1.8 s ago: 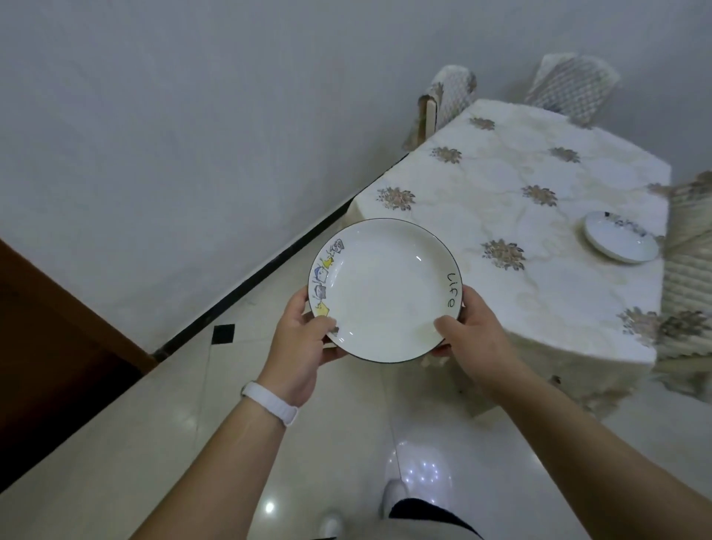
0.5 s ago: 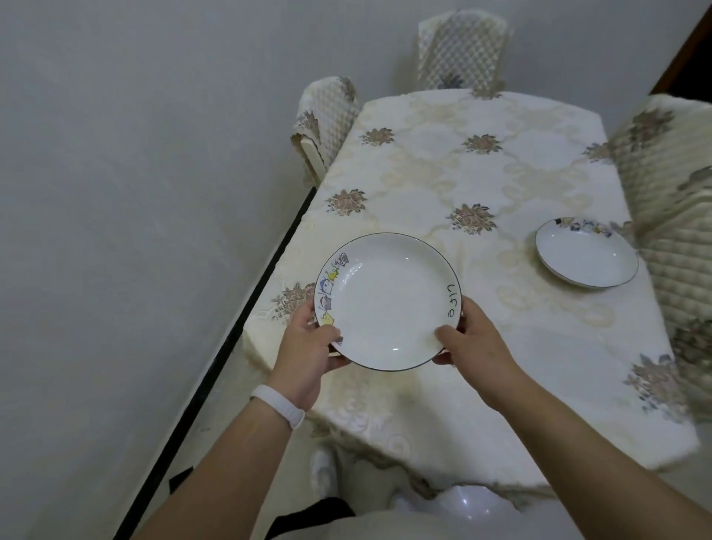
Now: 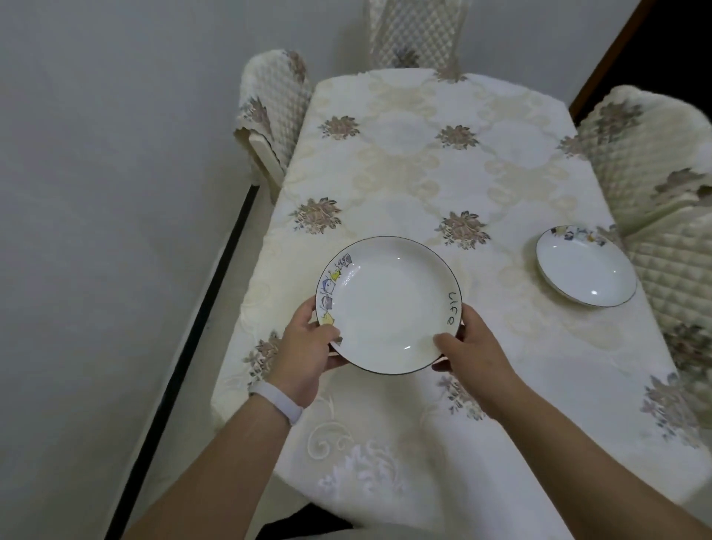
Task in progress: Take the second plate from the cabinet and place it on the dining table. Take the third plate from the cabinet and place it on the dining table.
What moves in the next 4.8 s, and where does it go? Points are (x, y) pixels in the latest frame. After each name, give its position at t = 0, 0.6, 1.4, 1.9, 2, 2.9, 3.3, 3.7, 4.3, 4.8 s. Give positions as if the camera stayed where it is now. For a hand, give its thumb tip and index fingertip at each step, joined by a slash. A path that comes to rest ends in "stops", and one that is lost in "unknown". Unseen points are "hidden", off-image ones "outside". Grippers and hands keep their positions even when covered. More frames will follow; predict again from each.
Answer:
white plate with cartoon rim: (389, 305) (349, 254) (345, 251) (345, 252) (345, 252) (345, 252) (345, 252) hidden hidden hidden
left hand: (335, 336)/(340, 298) (305, 269)/(309, 241) (306, 267)/(314, 246) (298, 277)/(297, 257) (306, 285)/(308, 261) (510, 420)/(516, 379) outside outside outside unknown
right hand: (438, 340)/(432, 313) (377, 282)/(378, 262) (371, 275)/(376, 260) (385, 280)/(398, 266) (387, 284)/(397, 271) (596, 456)/(607, 419) outside outside unknown

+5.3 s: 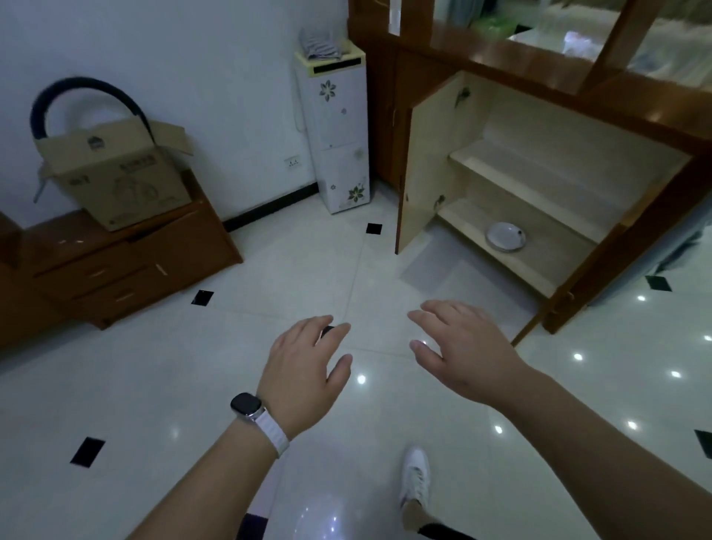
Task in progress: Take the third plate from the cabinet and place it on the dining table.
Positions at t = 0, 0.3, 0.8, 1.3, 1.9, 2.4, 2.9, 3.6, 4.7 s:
left hand: (345, 359)/(341, 330) (400, 279)/(395, 259) (433, 215)/(428, 205) (420, 156)/(422, 153) (446, 145)/(449, 143) (487, 145)/(492, 141) (496, 153)/(501, 152) (488, 218)/(490, 221) (491, 232)/(491, 230)
right hand: (415, 342)/(414, 319) (456, 263)/(453, 250) (477, 206)/(475, 200) (456, 155)/(464, 155) (487, 144)/(493, 145) (526, 146)/(531, 153) (530, 159)/(538, 162) (503, 224)/(508, 227) (513, 242)/(516, 248)

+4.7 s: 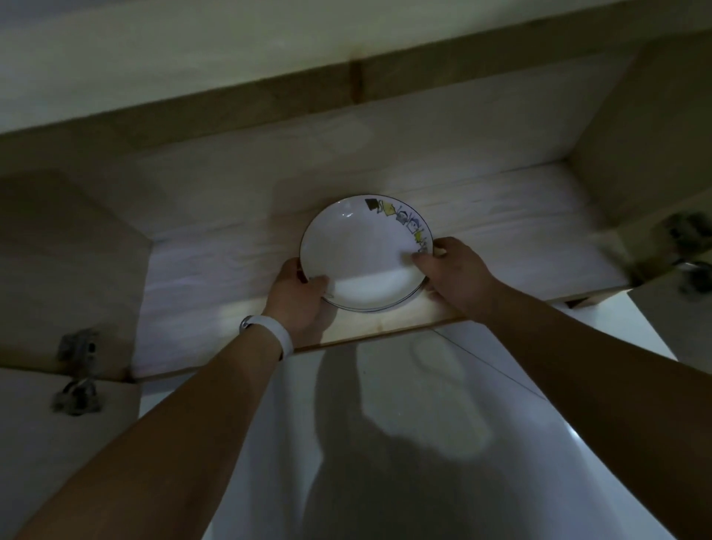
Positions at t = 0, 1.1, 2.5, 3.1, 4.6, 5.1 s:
white plate with cartoon rim: (366, 253) (389, 270) hidden hidden hidden hidden
left hand: (324, 278)/(312, 265) (335, 297)/(323, 269) unknown
right hand: (411, 251)/(420, 253) (442, 290)/(445, 264) unknown

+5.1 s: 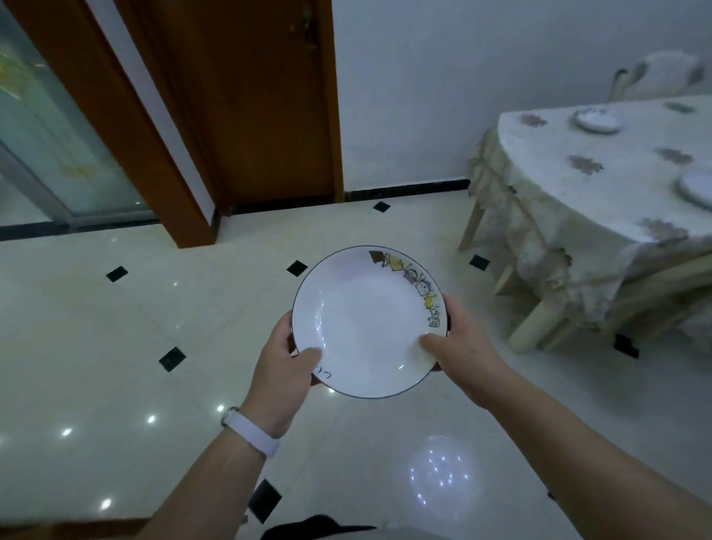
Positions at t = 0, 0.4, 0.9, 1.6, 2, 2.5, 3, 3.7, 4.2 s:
white plate with cartoon rim: (369, 322) (423, 247) (429, 161) (496, 139) (546, 125) (573, 136) (579, 124) (579, 142) (574, 153)
left hand: (317, 356)/(320, 310) (379, 263)/(387, 231) (393, 170)/(405, 145) (463, 142)/(477, 124) (512, 128)/(529, 110) (542, 132)/(562, 118) (551, 121)/(571, 109) (554, 137)/(577, 125) (550, 144)/(570, 138)
right hand: (424, 343)/(417, 301) (463, 271)/(461, 238) (457, 184)/(460, 158) (517, 158)/(521, 137) (566, 144)/(576, 123) (589, 153)/(603, 146) (587, 139)/(602, 134) (582, 156)/(598, 155) (579, 166)/(594, 168)

